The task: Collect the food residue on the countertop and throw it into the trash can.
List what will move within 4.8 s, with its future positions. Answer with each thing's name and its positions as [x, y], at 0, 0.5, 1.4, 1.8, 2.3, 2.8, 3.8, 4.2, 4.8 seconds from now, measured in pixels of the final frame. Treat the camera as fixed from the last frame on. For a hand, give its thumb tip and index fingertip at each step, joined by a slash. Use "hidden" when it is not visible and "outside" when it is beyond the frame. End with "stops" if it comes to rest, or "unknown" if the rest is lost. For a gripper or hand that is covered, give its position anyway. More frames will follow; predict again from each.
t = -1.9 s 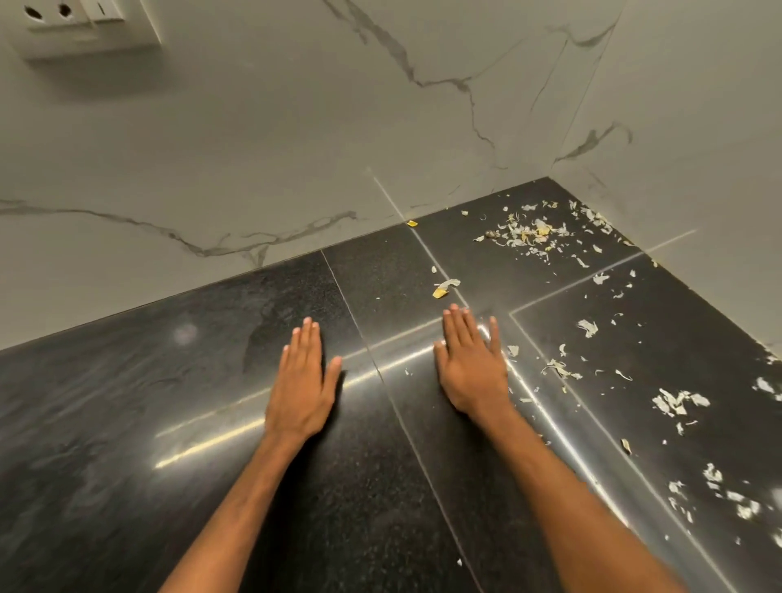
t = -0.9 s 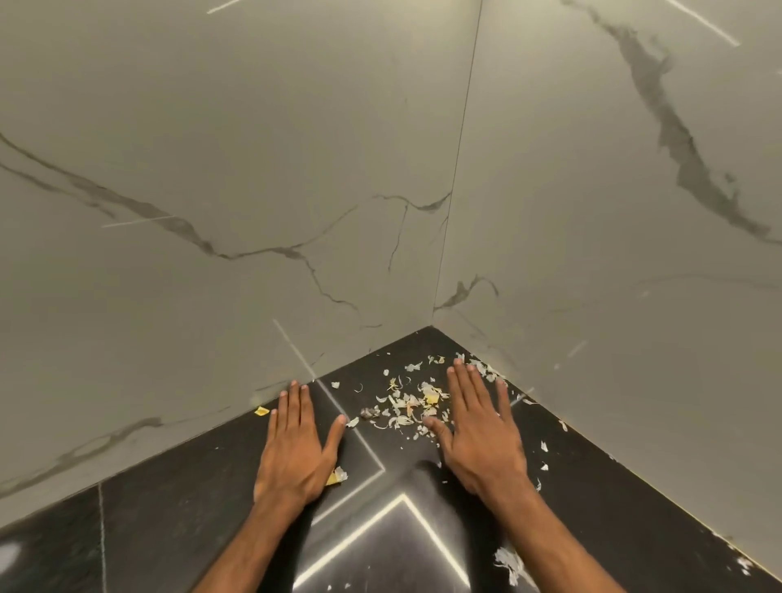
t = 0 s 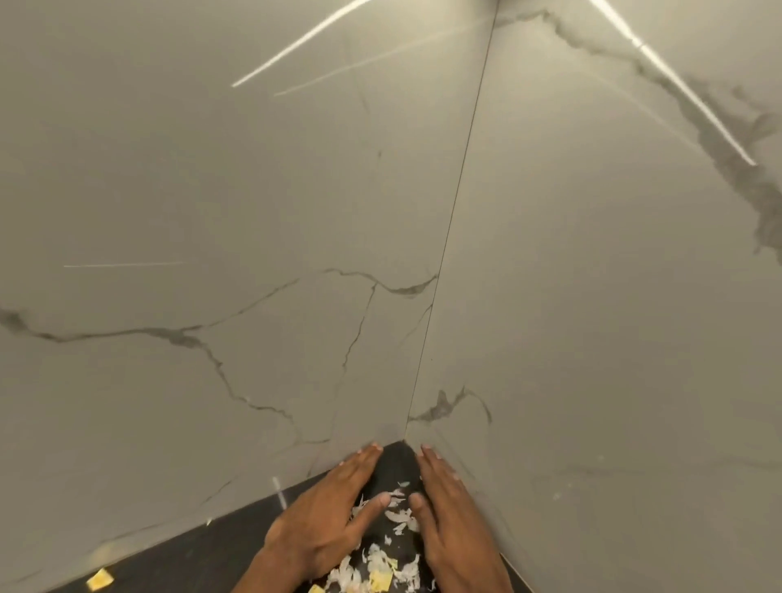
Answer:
white and yellow food scraps: [379, 562] [366, 567] [369, 581] outside outside stops
left hand: [390, 491]/[383, 438] [389, 453]/[392, 425] [399, 468]/[403, 446] [395, 572]/[407, 527] outside/[344, 579] [339, 526]/[331, 480] outside/[191, 551] outside/[287, 545] outside/[331, 560]
right hand: [411, 493]/[415, 444] [390, 479]/[396, 442] [394, 464]/[384, 445] [400, 557]/[376, 528] outside [418, 538]/[404, 503] [368, 543]/[321, 584] [371, 542]/[329, 580] [375, 545]/[335, 574]

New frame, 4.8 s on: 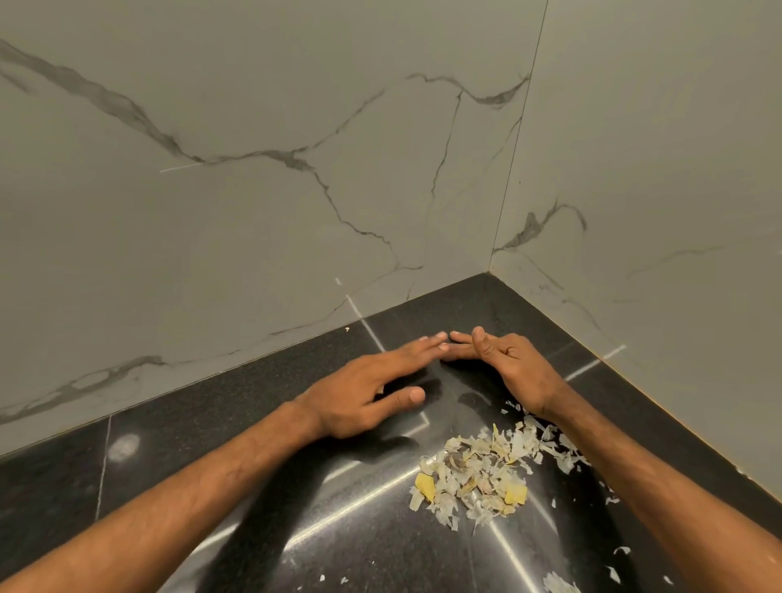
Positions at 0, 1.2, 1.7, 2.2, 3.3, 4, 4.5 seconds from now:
white and yellow food scraps: [483, 472] [498, 560] outside outside outside outside outside
left hand: [423, 385]/[441, 340] outside/[476, 512] [379, 531]/[384, 436] outside/[542, 516] outside outside outside
right hand: [475, 330]/[443, 356] [527, 515]/[466, 496] [624, 446]/[597, 402] outside/[547, 514] outside outside outside

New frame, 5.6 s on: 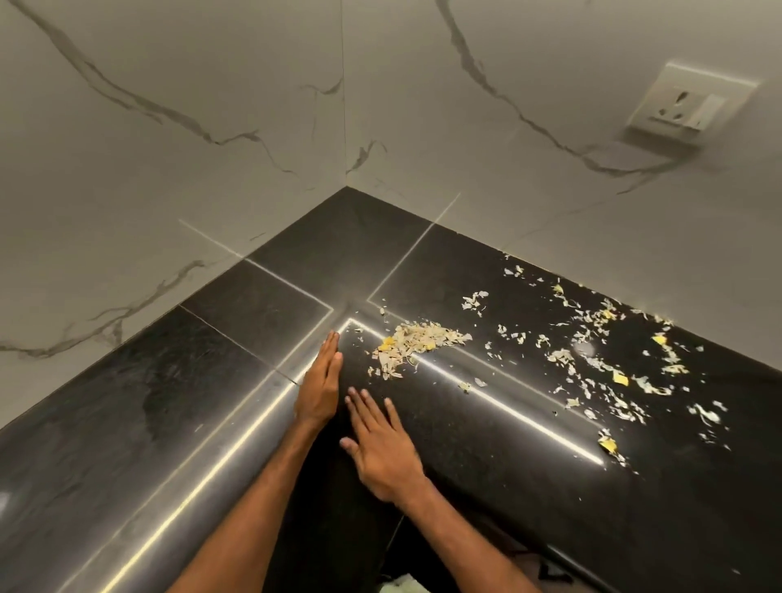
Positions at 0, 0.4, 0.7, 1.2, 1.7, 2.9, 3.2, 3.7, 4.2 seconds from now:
white and yellow food scraps: [412, 342] [412, 342] [412, 342] [412, 342] [412, 342] [433, 337] [472, 343] [542, 369] [573, 372]
left hand: [340, 354]/[336, 332] [332, 381]/[331, 359] [295, 382]/[291, 360] [321, 354]/[321, 335] [165, 384]/[165, 364] [420, 318]/[404, 302] [465, 327]/[453, 313] [533, 338]/[517, 318] [558, 378]/[526, 349]
right hand: [344, 438]/[350, 398] [340, 423]/[336, 382] [333, 404]/[333, 372] [387, 405]/[390, 371] [207, 434]/[207, 396] [474, 375]/[489, 345] [629, 420]/[653, 407] [654, 388]/[675, 379] [623, 386]/[628, 367]

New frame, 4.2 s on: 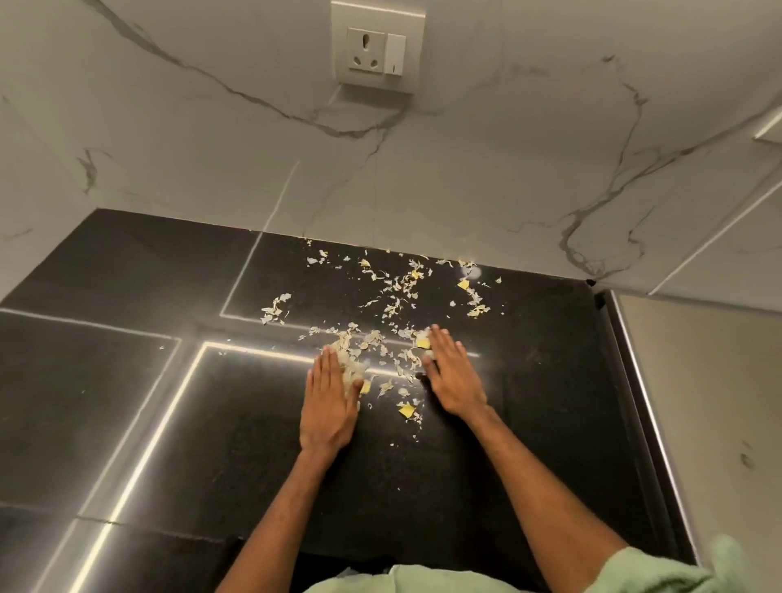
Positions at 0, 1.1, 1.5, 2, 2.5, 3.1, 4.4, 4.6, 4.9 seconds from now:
left hand: [355, 376]/[328, 350] [326, 429]/[322, 385] [229, 452]/[233, 412] [226, 399]/[288, 378] [210, 387]/[269, 365] [151, 433]/[210, 402] [93, 452]/[85, 428] [18, 460]/[3, 437] outside
right hand: [424, 354]/[432, 328] [367, 477]/[375, 428] [333, 481]/[320, 440] [277, 444]/[274, 400] [293, 554]/[271, 512] [290, 536]/[268, 497] [140, 485]/[144, 434] [57, 499]/[59, 450] [17, 435]/[25, 396]

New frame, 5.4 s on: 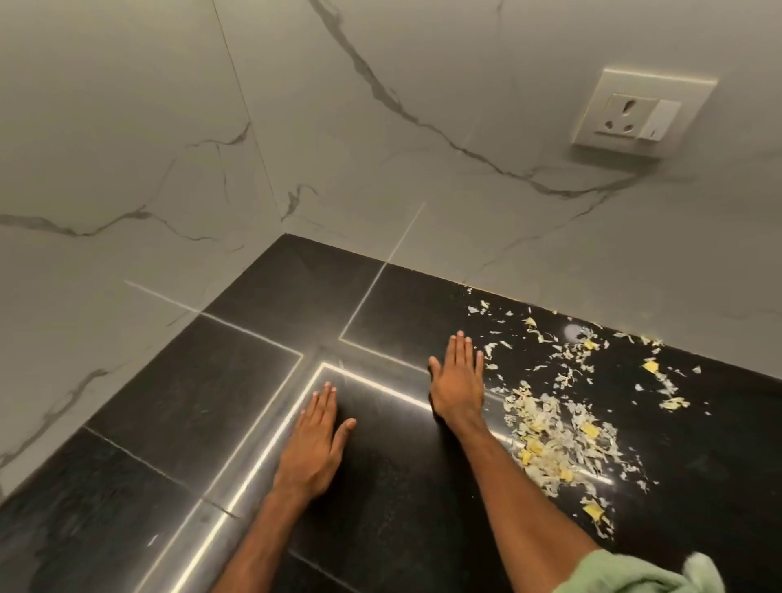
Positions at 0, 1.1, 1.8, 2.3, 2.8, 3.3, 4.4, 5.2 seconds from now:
white and yellow food scraps: [558, 441] [558, 441] [558, 441] [558, 441] [537, 447] [542, 436] stops
left hand: [346, 422]/[330, 384] [347, 320]/[334, 297] [351, 322]/[336, 301] [370, 325]/[359, 302] [492, 308]/[489, 291] [543, 328]/[553, 322] [508, 291]/[504, 288] [493, 290]/[504, 295]
right hand: [433, 356]/[456, 336] [397, 283]/[403, 267] [437, 292]/[435, 277] [584, 313]/[577, 307] [661, 345]/[659, 341] [589, 337]/[566, 337] [558, 312]/[536, 304] [566, 301]/[533, 307]

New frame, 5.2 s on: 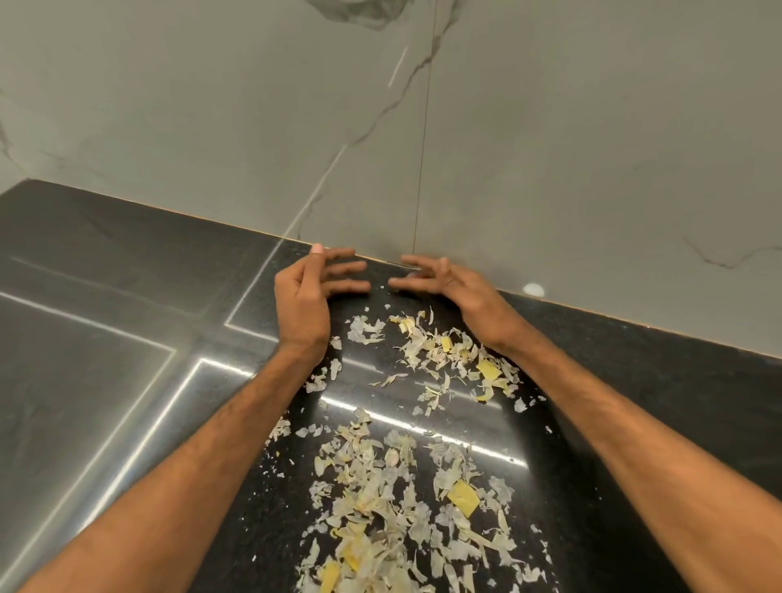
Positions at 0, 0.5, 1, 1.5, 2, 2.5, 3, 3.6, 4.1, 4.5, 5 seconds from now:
white and yellow food scraps: [397, 504] [392, 511] [388, 506] [405, 512] [423, 536] [417, 548] [417, 551] [413, 575] [393, 590] [417, 575] outside
left hand: [315, 247]/[347, 254] [369, 274]/[399, 283] [371, 302]/[398, 299] [335, 435]/[376, 392] [415, 533]/[416, 440] [316, 343]/[292, 292] [349, 476]/[342, 396] [35, 590]/[53, 478] outside/[302, 550] outside/[356, 507] outside/[381, 518]
right hand: [437, 258]/[396, 271] [433, 266]/[393, 295] [416, 302]/[385, 306] [529, 388]/[462, 369] [464, 507]/[421, 430] [382, 316]/[376, 278] [384, 444]/[349, 415] [545, 546]/[513, 458] outside/[512, 534] [464, 557]/[473, 471] [420, 570]/[385, 508]

